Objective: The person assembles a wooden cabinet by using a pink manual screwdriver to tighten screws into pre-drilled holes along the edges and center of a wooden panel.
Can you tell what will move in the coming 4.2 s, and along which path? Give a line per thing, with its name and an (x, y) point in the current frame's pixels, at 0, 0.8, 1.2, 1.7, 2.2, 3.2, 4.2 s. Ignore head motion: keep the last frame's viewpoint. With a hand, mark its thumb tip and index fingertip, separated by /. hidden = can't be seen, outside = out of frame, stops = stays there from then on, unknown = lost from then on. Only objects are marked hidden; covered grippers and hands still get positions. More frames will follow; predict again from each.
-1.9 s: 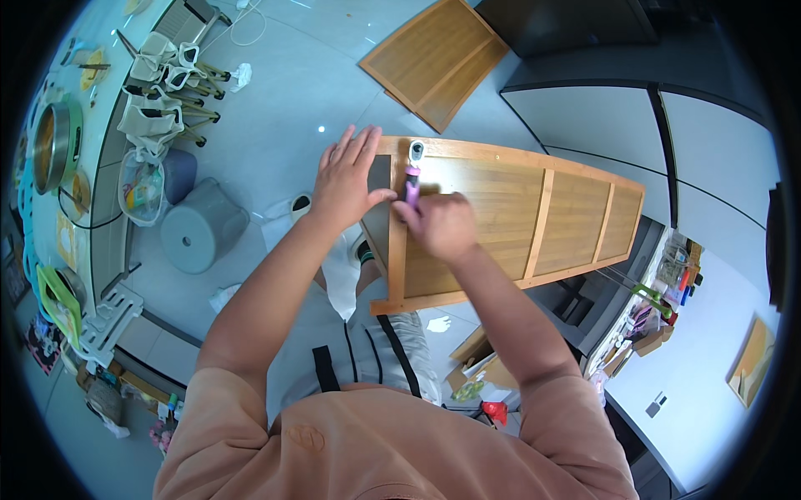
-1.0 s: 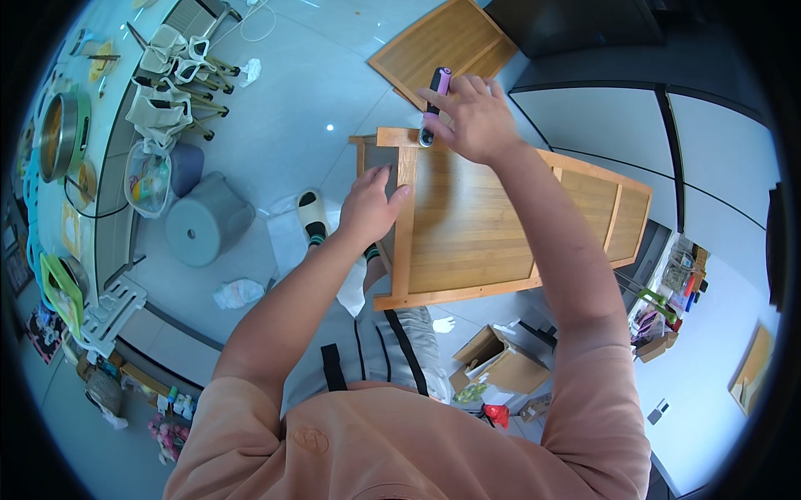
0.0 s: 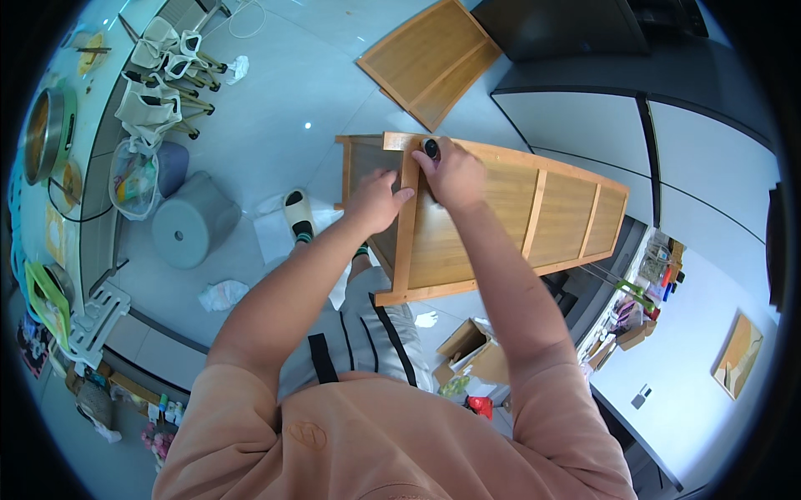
pink and black ratchet screwdriver: (436, 160) (461, 131) (458, 127) (462, 147) (444, 183) (464, 134) (464, 139)
left hand: (408, 191)/(394, 174) (407, 197)/(397, 177) (412, 200)/(401, 181) (416, 202)/(403, 181) (417, 204)/(407, 183) stops
right hand: (423, 151)/(443, 159) (425, 158)/(434, 147) (426, 152)/(436, 142) (439, 156)/(445, 146) (427, 158)/(447, 167) (455, 159)/(443, 143) (445, 155)/(457, 146)

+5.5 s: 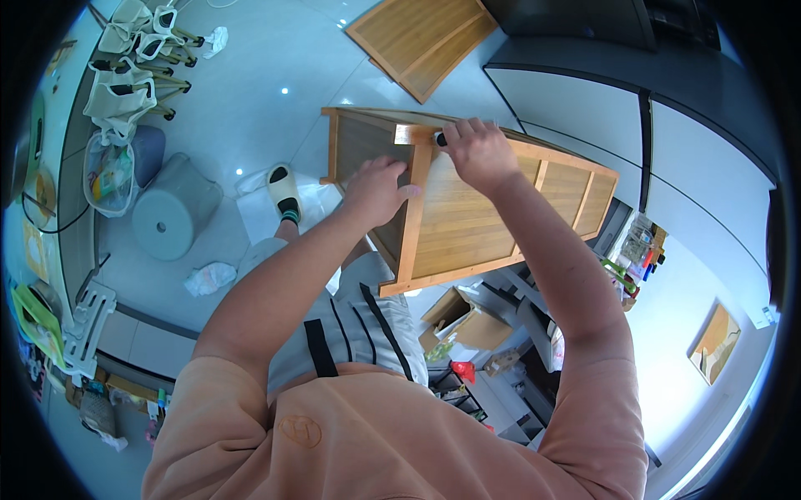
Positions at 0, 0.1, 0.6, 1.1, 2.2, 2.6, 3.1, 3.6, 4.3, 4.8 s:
pink and black ratchet screwdriver: (458, 137) (457, 143) (458, 140) (446, 153) (462, 135) (452, 232) (526, 282) (567, 331) (572, 311) (561, 305)
left hand: (415, 190)/(400, 167) (416, 190)/(401, 166) (418, 193)/(403, 171) (414, 192)/(402, 169) (407, 193)/(394, 170) (397, 175)/(376, 135) (515, 262)/(505, 254) (553, 325)/(553, 314) (563, 308)/(565, 301) (554, 298)/(557, 298)
right hand: (445, 148)/(457, 138) (439, 151)/(455, 148) (446, 148)/(458, 139) (426, 151)/(448, 155) (445, 147)/(449, 127) (488, 196)/(474, 186) (548, 261)/(544, 243) (563, 328)/(560, 317) (558, 326)/(554, 322) (556, 312)/(556, 309)

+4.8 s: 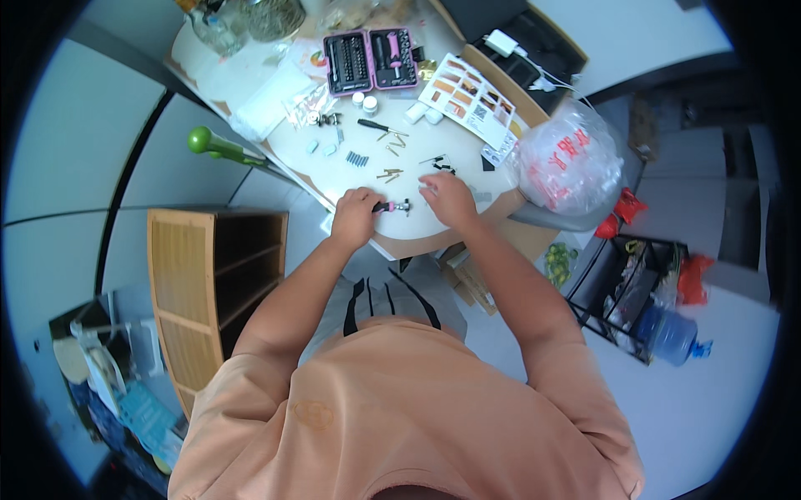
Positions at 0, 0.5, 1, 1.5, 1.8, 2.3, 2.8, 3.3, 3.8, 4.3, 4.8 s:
handful of brass screws: (390, 175) (391, 175) (371, 181) (364, 186) (358, 192) (362, 191) (313, 257) (253, 355) (244, 415) (269, 431) (234, 348)
left hand: (375, 216)/(380, 203) (365, 211)/(359, 198) (368, 170)/(381, 171) (352, 177)/(370, 174) (348, 181)/(361, 175) (341, 182)/(361, 174) (297, 231)/(313, 217) (254, 328)/(254, 313) (244, 390)/(239, 380) (261, 418)/(253, 406) (231, 327)/(237, 299)
right hand: (422, 195)/(422, 185) (394, 185)/(397, 181) (400, 175)/(406, 172) (398, 161)/(404, 157) (397, 169)/(403, 167) (375, 181)/(374, 179) (324, 242)/(328, 233) (264, 337)/(256, 328) (253, 396)/(235, 393) (272, 409)/(246, 420) (257, 322)/(254, 313)

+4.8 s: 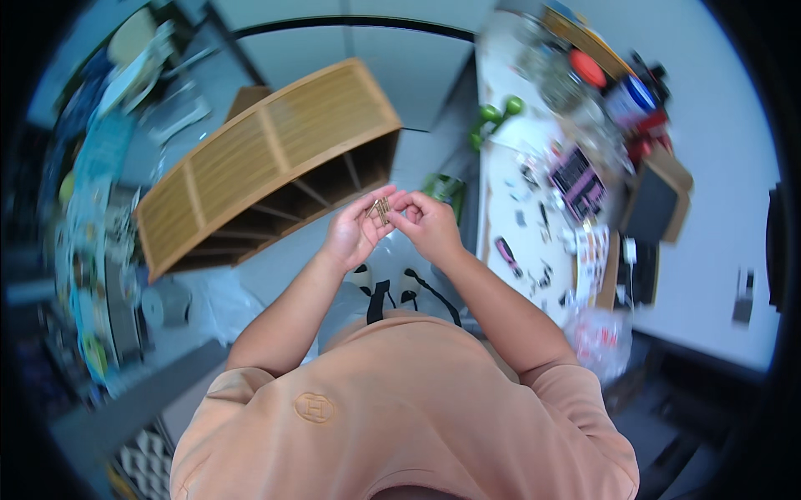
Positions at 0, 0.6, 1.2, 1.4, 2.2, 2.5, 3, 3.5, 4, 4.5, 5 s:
handful of brass screws: (380, 211) (485, 242) (504, 241) (506, 240) (492, 242) hidden hidden hidden hidden (396, 160) (397, 153)
brass screw: hidden hidden (531, 242) (528, 246) (512, 235) (445, 222) (429, 186) (417, 159) (407, 140) (406, 135) (403, 123)
left hand: (369, 195)/(393, 189) (486, 225)/(497, 233) (507, 220)/(512, 234) (510, 219)/(514, 233) (500, 222)/(506, 230) (439, 216)/(445, 220) (375, 208)/(375, 214) (376, 175)/(385, 178) (384, 145)/(387, 155) (388, 144)/(406, 153) (385, 142)/(404, 145)
right hand: (393, 218)/(398, 212) (490, 260)/(495, 258) (524, 249)/(528, 250) (522, 253)/(525, 253) (507, 237)/(506, 238) (440, 226)/(442, 230) (379, 210)/(376, 201) (419, 143)/(420, 146) (416, 144)/(412, 147) (414, 143)/(415, 144) (408, 137)/(410, 132)

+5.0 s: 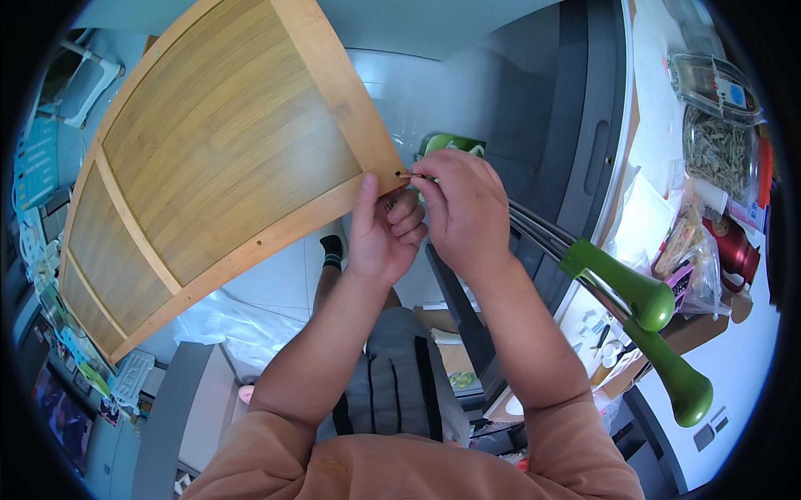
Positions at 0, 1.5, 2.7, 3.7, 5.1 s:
handful of brass screws: (389, 204) (403, 194) (344, 270) (286, 260) hidden
brass screw: (412, 175) (395, 167) (392, 180) stops
left hand: (362, 173)/(407, 181) (391, 157)/(407, 181) (326, 242)/(362, 234) (302, 238)/(310, 242) (321, 213)/(312, 204)
right hand: (419, 183)/(427, 172) (428, 178)/(431, 170) (343, 285)/(339, 267) (291, 222)/(294, 210) (305, 233)/(297, 225)

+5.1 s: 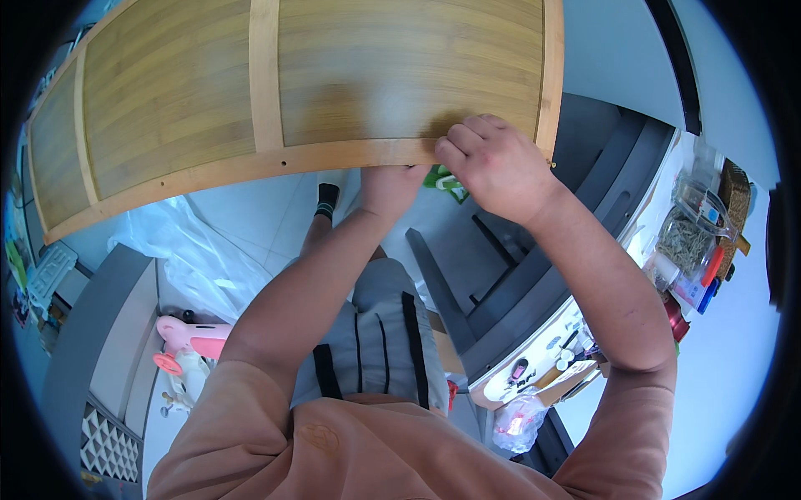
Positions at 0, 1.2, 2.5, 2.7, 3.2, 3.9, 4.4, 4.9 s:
handful of brass screws: hidden hidden (304, 227) (303, 226) (299, 215) (295, 200) (297, 188) (299, 176)
brass screw: hidden hidden (317, 203) (312, 202) (328, 209) (328, 174) (315, 153) (322, 152)
left hand: (428, 154)/(421, 142) (439, 151)/(427, 137) (299, 192)/(322, 192) (303, 196)/(321, 194) (314, 200)/(330, 201) (296, 170)/(306, 170) (307, 168)/(313, 161) (322, 166)/(322, 158)
right hand: (455, 163)/(452, 152) (446, 152)/(463, 151) (327, 217)/(333, 207) (322, 211)/(328, 203) (326, 221)/(333, 202) (337, 181)/(337, 168) (330, 158)/(327, 149) (336, 157)/(334, 146)

